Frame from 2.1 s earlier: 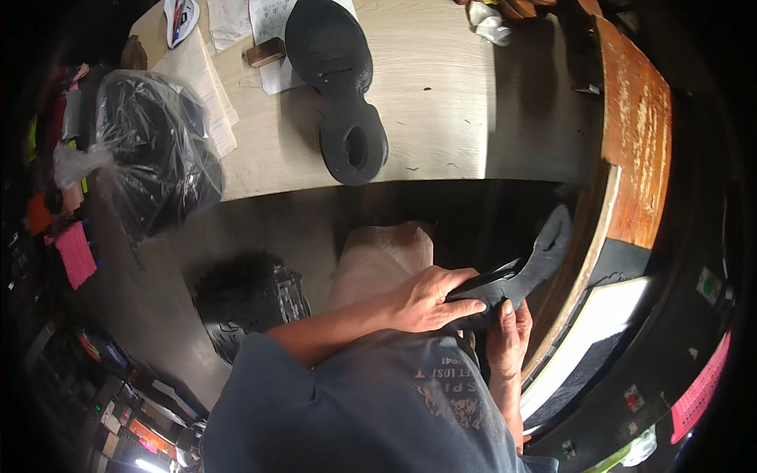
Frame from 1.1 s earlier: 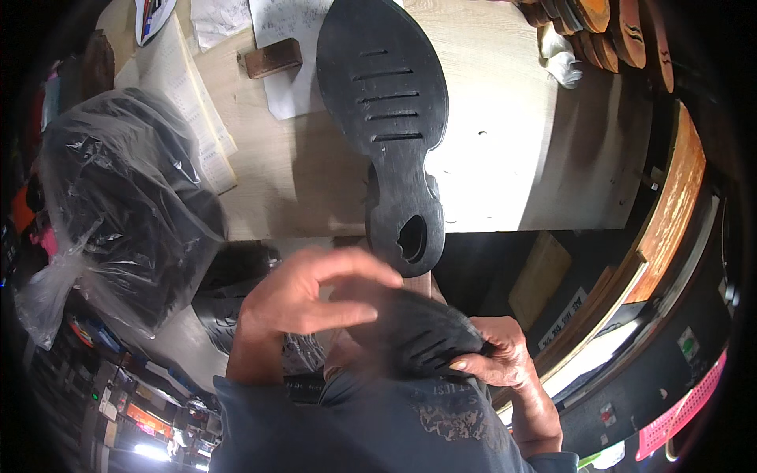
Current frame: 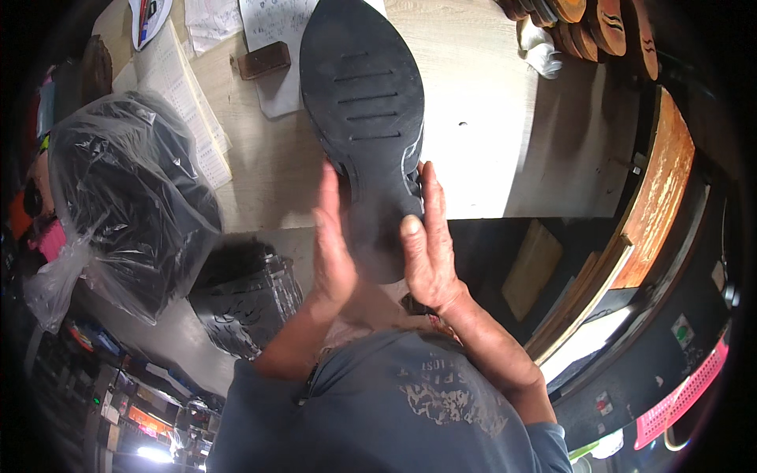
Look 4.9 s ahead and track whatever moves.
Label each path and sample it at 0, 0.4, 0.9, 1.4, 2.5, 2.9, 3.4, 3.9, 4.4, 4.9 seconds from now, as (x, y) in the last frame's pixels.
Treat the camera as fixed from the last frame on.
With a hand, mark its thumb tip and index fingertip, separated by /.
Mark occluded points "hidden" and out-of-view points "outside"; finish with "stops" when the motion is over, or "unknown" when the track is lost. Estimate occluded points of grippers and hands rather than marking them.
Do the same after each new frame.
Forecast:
bunch of black rubber soles: (369, 142) (371, 144) (372, 137) (376, 139) (378, 148) (373, 155) (370, 154) (363, 153) (368, 152) (395, 152)
left hand: (300, 204)/(328, 156) (318, 200)/(322, 156) (358, 140)/(292, 106) (422, 255)/(343, 191) (371, 235)/(350, 194) (356, 239)/(339, 195) (348, 235)/(336, 189) (335, 237)/(331, 200) (341, 230)/(338, 193) (280, 246)/(282, 212)
right hand: (399, 224)/(432, 164) (409, 232)/(434, 174) (405, 155)/(427, 106) outside (424, 185)/(428, 157) (392, 224)/(402, 182) (393, 229)/(400, 193) (390, 245)/(402, 200) (371, 253)/(392, 197) (341, 282)/(365, 203)

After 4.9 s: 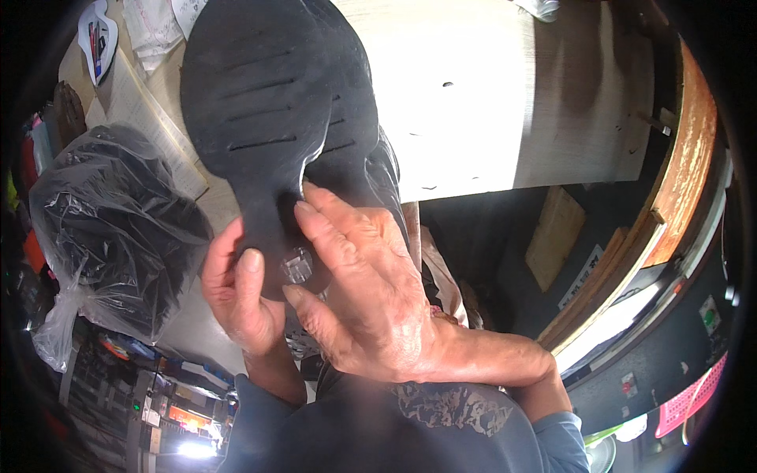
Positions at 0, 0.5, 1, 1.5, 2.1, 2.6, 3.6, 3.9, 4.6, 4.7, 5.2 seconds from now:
bunch of black rubber soles: (343, 136) (332, 137) (324, 137) (294, 138) (273, 185) (252, 215) (234, 166) (200, 172) (197, 186) (208, 173) (296, 102)
black slotted rubber sole: (260, 148) (411, 135) (471, 197) (478, 190) hidden hidden hidden hidden hidden hidden hidden
left hand: (243, 261)/(243, 222) (347, 262)/(314, 197) (302, 160)/(274, 123) (265, 179)/(233, 141) (258, 263)/(240, 211) (219, 291)/(244, 232) (210, 241)/(232, 181) (197, 262)/(222, 194) (177, 278)/(192, 213) (177, 285)/(194, 207) (274, 112)/(207, 77)
right hand: (303, 298)/(308, 209) (432, 223)/(404, 173) (468, 248)/(449, 219) (465, 245)/(453, 218) (349, 289)/(332, 208) (339, 312)/(343, 204) (313, 218)/(281, 164) (294, 252)/(256, 213) (323, 283)/(319, 154) (316, 314)/(300, 199) (367, 206)/(371, 153)

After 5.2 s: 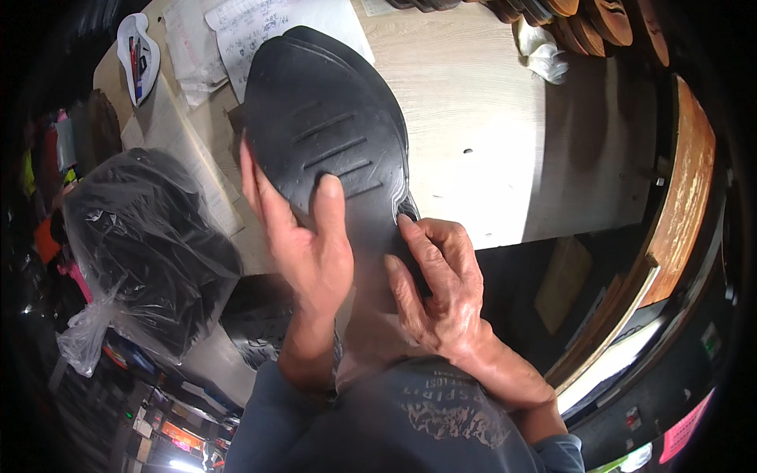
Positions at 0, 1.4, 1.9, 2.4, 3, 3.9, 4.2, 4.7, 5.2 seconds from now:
bunch of black rubber soles: (343, 171) (357, 159) (336, 146) (400, 242) stops
black rubber sheet: hidden hidden (587, 398) (587, 398) (580, 389) (566, 393) (564, 396) (557, 386) (568, 390)
left hand: (323, 178)/(262, 135) (321, 220)/(312, 176) (296, 114)/(245, 95) (530, 157)/(539, 92) (592, 378)/(613, 367) (579, 371)/(603, 375) (583, 365)/(604, 371) (594, 358)/(614, 356) (594, 364)/(612, 361)
right hand: (396, 262)/(403, 219) (413, 238)/(411, 186) (364, 238)/(390, 170) (572, 355)/(586, 338) (574, 397)/(576, 401) (555, 398)/(560, 403) (558, 400)/(561, 404) (507, 426)/(515, 434) (511, 446)/(518, 442)

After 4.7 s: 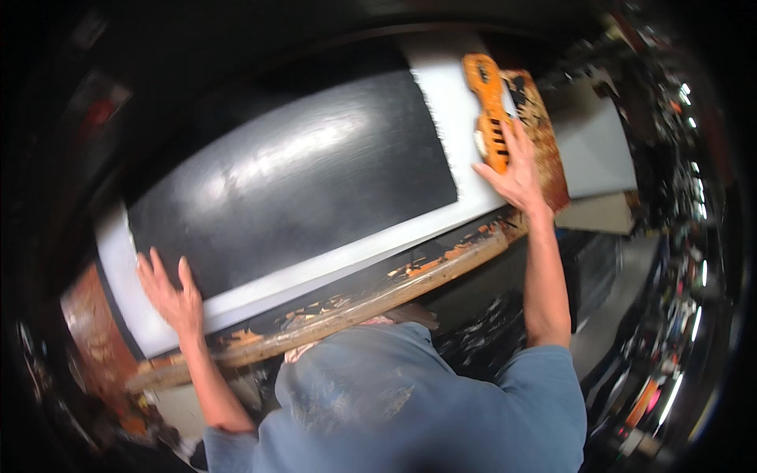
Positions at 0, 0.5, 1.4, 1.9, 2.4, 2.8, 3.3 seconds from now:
black rubber sheet: (296, 183) (265, 189) (271, 192) (271, 192) (271, 192) (278, 210) (278, 210)
orange sole-shaped cutting die: (490, 112) (501, 115) (157, 230) (144, 226) (144, 240) (151, 253) (151, 253)
left hand: (181, 261)/(153, 247) (180, 264)/(154, 249) (172, 287)/(134, 273) (170, 288)/(136, 272) (183, 299)/(156, 281) (206, 310)/(155, 287) (206, 308)/(158, 290)
right hand: (476, 167)/(504, 121) (507, 164)/(509, 120) (198, 279)/(173, 231) (168, 267)/(150, 226) (207, 294)/(166, 237) (224, 298)/(206, 227) (229, 305)/(207, 240)

